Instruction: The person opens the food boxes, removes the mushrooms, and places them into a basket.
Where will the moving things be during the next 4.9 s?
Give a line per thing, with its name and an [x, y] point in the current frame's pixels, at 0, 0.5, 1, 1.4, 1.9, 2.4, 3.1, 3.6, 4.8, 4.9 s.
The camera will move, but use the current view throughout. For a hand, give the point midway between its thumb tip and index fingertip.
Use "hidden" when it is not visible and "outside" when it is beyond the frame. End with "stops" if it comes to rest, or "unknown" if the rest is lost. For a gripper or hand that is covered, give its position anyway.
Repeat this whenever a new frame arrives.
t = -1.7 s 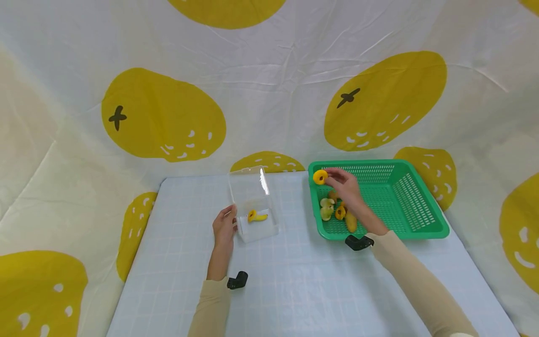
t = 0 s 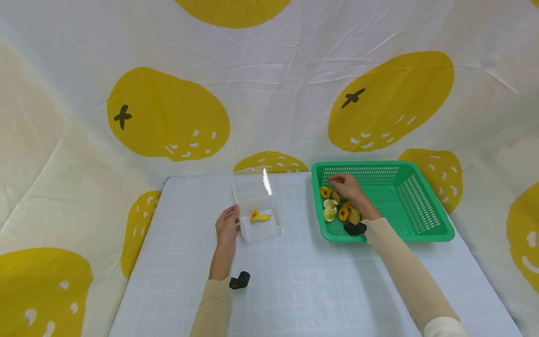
yellow mushroom with a curved stem: [259, 217] [259, 217] [259, 217] [259, 217] [259, 217] [255, 216] [256, 220] [258, 216] [292, 200] [296, 198]
right hand: [329, 181] [319, 177] [289, 184] [267, 196] [254, 207] [252, 214] [253, 217] [256, 215] [294, 198] [299, 197]

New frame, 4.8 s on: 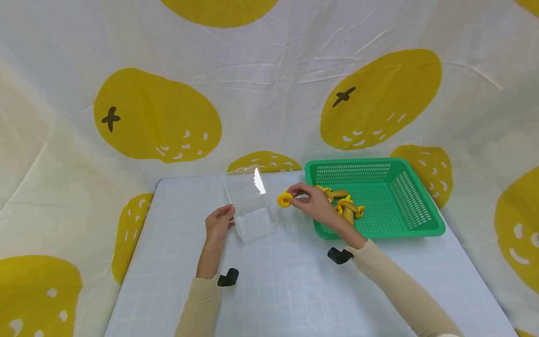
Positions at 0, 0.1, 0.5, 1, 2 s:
yellow mushroom with a curved stem: [286, 199] [290, 198] [308, 192] [339, 195] [366, 217]
right hand: [288, 198] [293, 197] [313, 192] [345, 195] [370, 216]

